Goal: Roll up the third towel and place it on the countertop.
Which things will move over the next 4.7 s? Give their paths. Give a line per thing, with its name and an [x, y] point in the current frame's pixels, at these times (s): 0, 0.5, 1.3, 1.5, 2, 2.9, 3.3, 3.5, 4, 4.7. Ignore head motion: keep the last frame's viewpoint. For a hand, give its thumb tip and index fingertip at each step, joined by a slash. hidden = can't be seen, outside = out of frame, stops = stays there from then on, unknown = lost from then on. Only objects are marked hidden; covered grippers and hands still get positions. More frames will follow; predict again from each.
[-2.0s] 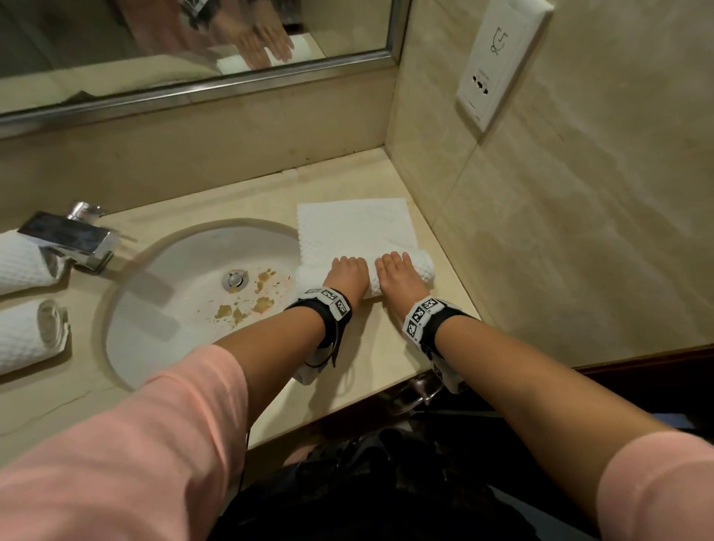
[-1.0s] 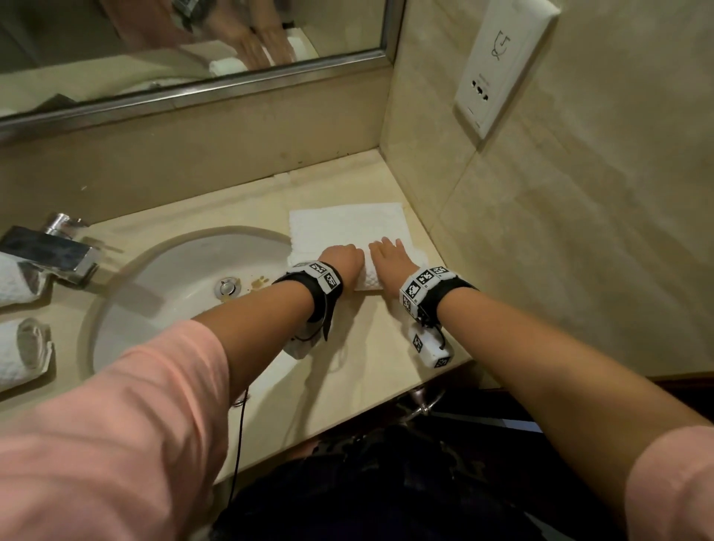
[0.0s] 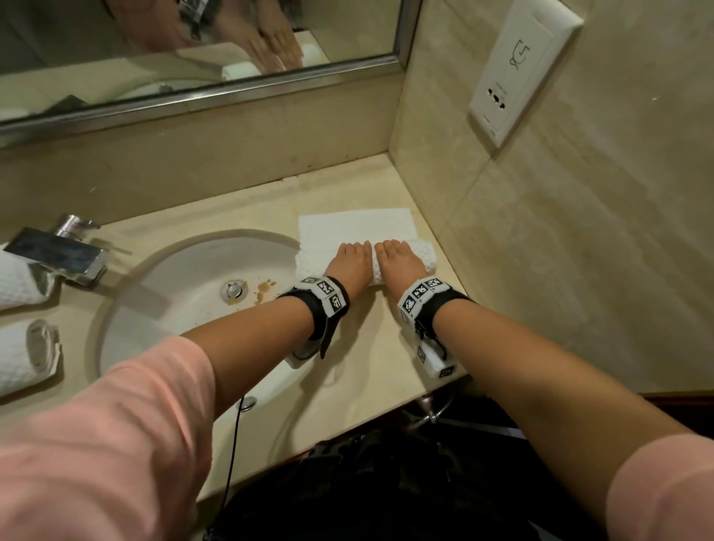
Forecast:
white textured towel: [363, 248] [360, 244] [361, 236] [361, 236] [360, 228] [357, 214] stops
left hand: [360, 260]/[364, 239] [352, 255]/[358, 235] [348, 255]/[354, 223] [350, 251]/[353, 221] [350, 237]/[347, 213] [348, 223]/[344, 202] [329, 197]/[334, 189] [323, 200]/[315, 189] [322, 215]/[290, 205] [321, 211]/[315, 217]
right hand: [386, 270]/[379, 243] [384, 264]/[377, 241] [383, 243]/[374, 222] [385, 247]/[372, 215] [388, 258]/[374, 225] [372, 234]/[365, 196] [359, 204]/[360, 190] [360, 196]/[360, 193] [398, 199]/[420, 205] [394, 189]/[398, 205]

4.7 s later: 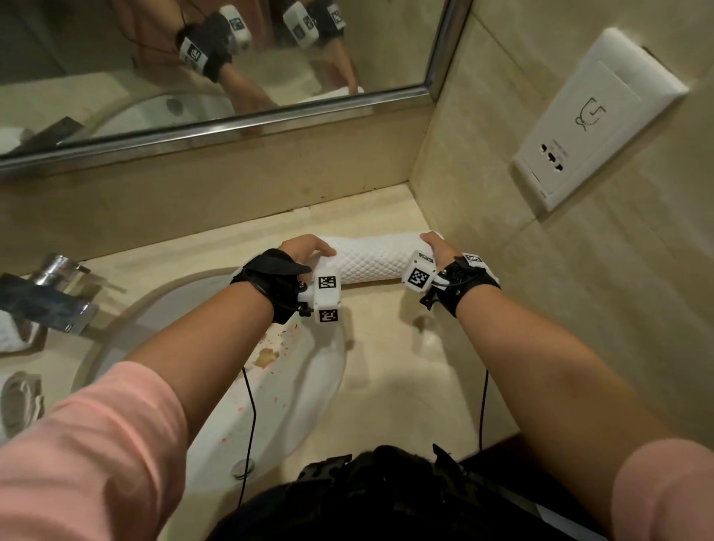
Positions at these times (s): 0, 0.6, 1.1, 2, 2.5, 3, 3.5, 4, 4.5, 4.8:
white textured towel: [373, 258] [364, 268] [307, 307] outside outside outside outside outside outside outside
left hand: [334, 257]/[327, 261] [313, 254]/[314, 265] [240, 302]/[252, 306] outside outside outside outside outside outside outside
right hand: [416, 234]/[420, 249] [421, 249]/[423, 261] [368, 280]/[365, 288] [47, 519]/[68, 507] outside outside outside outside outside outside

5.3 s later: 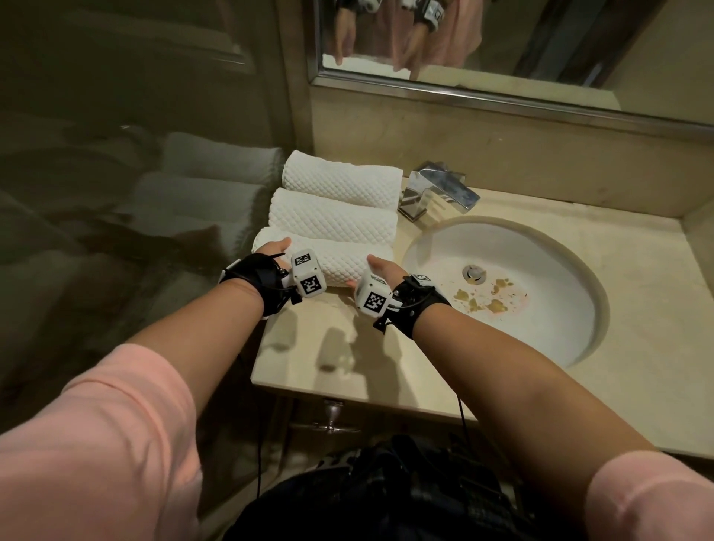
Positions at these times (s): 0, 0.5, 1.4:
white textured towel: [326, 259] [333, 231] [332, 235]
rolled white textured towel: [334, 218] [339, 192] [341, 194]
left hand: [292, 239]/[300, 252] [298, 212]/[307, 226] [297, 217]/[300, 228]
right hand: [370, 260]/[359, 270] [373, 228]/[361, 239] [373, 231]/[376, 243]

